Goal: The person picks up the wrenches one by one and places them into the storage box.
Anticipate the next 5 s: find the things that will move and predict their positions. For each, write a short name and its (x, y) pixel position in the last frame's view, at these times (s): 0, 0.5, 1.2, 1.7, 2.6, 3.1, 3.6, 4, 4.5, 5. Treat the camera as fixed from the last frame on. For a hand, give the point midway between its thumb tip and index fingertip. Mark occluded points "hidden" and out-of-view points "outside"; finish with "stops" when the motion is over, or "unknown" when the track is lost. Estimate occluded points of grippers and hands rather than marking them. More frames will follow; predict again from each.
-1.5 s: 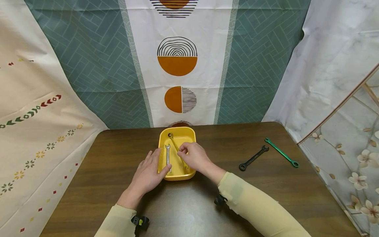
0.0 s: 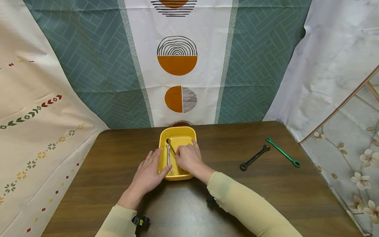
right hand: (175, 158) (178, 160) (179, 161) (177, 159) (173, 160) (173, 160) (172, 156) (174, 150) (177, 146) (179, 144)

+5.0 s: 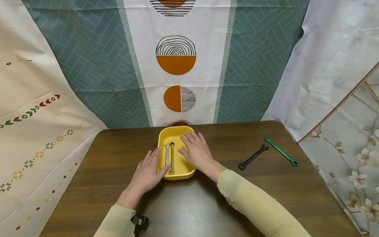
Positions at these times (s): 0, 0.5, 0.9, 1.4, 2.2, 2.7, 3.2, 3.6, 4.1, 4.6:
right hand: (178, 144) (180, 143) (184, 143) (189, 144) unknown

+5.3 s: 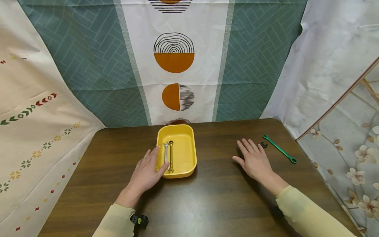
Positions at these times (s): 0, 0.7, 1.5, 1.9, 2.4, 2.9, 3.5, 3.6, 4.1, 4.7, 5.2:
black wrench: (253, 154) (253, 154) (253, 154) (253, 155) (253, 154) (250, 154) (246, 153) (245, 153) (243, 152) (240, 152) (239, 153)
right hand: (234, 150) (240, 152) (243, 154) (244, 156) (244, 156) (242, 156) (238, 155) (238, 156) (236, 155) (234, 155) (233, 156)

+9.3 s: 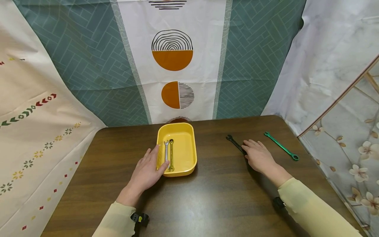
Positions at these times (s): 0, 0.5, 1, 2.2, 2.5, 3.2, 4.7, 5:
right hand: (243, 152) (246, 152) (245, 152) (246, 154) (246, 154) (247, 157) stops

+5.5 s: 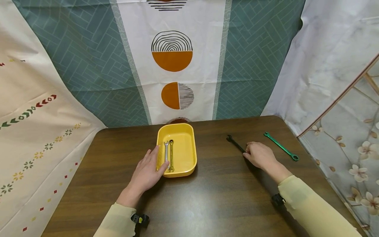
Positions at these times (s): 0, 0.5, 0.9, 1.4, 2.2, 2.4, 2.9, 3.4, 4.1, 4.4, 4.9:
black wrench: (241, 149) (241, 149) (240, 150) (240, 149) (238, 148) (237, 148) (234, 147) (229, 147) (222, 146) (219, 146) (216, 146)
right hand: (246, 157) (245, 157) (243, 156) (243, 156) (240, 154) (239, 153) (234, 152) (229, 152) (223, 151) (220, 151) (216, 151)

